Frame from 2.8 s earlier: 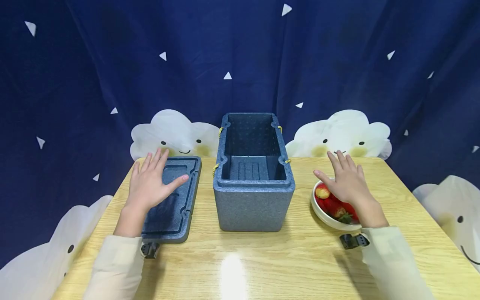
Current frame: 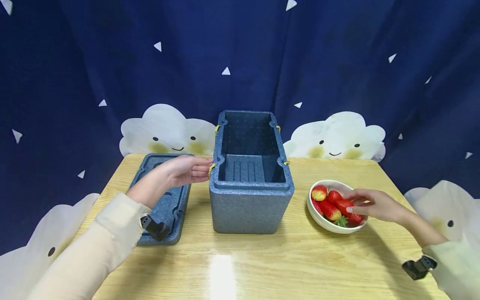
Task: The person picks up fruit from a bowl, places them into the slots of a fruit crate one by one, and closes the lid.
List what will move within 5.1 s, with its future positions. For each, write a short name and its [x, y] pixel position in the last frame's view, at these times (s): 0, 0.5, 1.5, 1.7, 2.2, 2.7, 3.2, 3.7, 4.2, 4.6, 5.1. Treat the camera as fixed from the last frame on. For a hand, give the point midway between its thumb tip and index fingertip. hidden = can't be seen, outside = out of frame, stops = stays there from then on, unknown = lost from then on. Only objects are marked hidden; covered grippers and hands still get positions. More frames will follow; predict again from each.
red strawberry with thin stem: [345, 207] [345, 207] [345, 206] [344, 205] [344, 204] [339, 195] [336, 183] [331, 177] [329, 162] [323, 148] [312, 137]
right hand: [348, 205] [352, 203] [349, 204] [348, 205] [348, 203] [344, 194] [339, 182] [335, 175] [333, 161] [326, 146] [316, 134]

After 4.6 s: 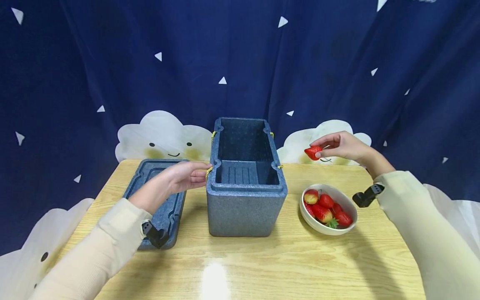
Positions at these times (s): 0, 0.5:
red strawberry with thin stem: [313, 152] [304, 142]
right hand: [317, 151] [307, 139]

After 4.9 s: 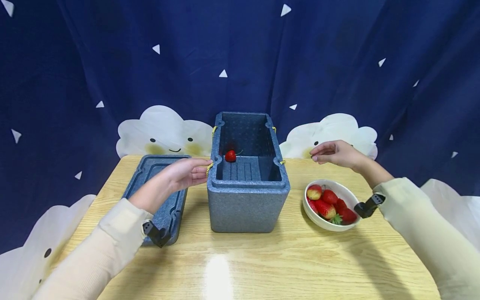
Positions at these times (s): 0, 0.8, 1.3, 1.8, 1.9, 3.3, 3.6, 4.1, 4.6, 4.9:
round red strawberry with thin stem: [329, 197] [329, 197] [329, 197] [329, 196] [329, 195] [330, 171] [325, 163] [319, 149] [311, 135] [303, 127]
right hand: [315, 157] [334, 185] [331, 194] [330, 195] [331, 195] [333, 169] [328, 161] [321, 148] [314, 134] [306, 125]

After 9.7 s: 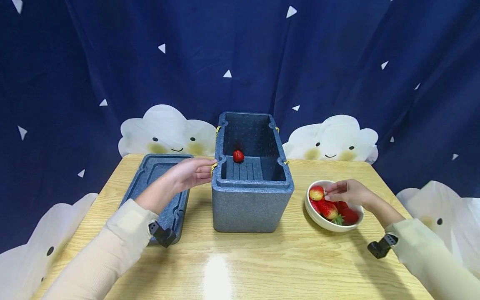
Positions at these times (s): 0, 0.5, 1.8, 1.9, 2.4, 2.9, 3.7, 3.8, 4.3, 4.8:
long strawberry with green leaves: [328, 210] [328, 210] [328, 199] [326, 197] [322, 190] [321, 181] [314, 162] [313, 159] [302, 145] [294, 135]
right hand: [327, 196] [330, 207] [331, 198] [330, 196] [327, 189] [326, 181] [319, 162] [318, 159] [307, 144] [300, 134]

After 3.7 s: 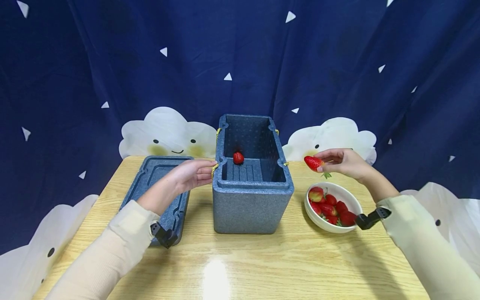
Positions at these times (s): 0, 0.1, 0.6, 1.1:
long strawberry with green leaves: [313, 163] [312, 161] [301, 146] [294, 136]
right hand: [318, 164] [317, 160] [307, 145] [299, 135]

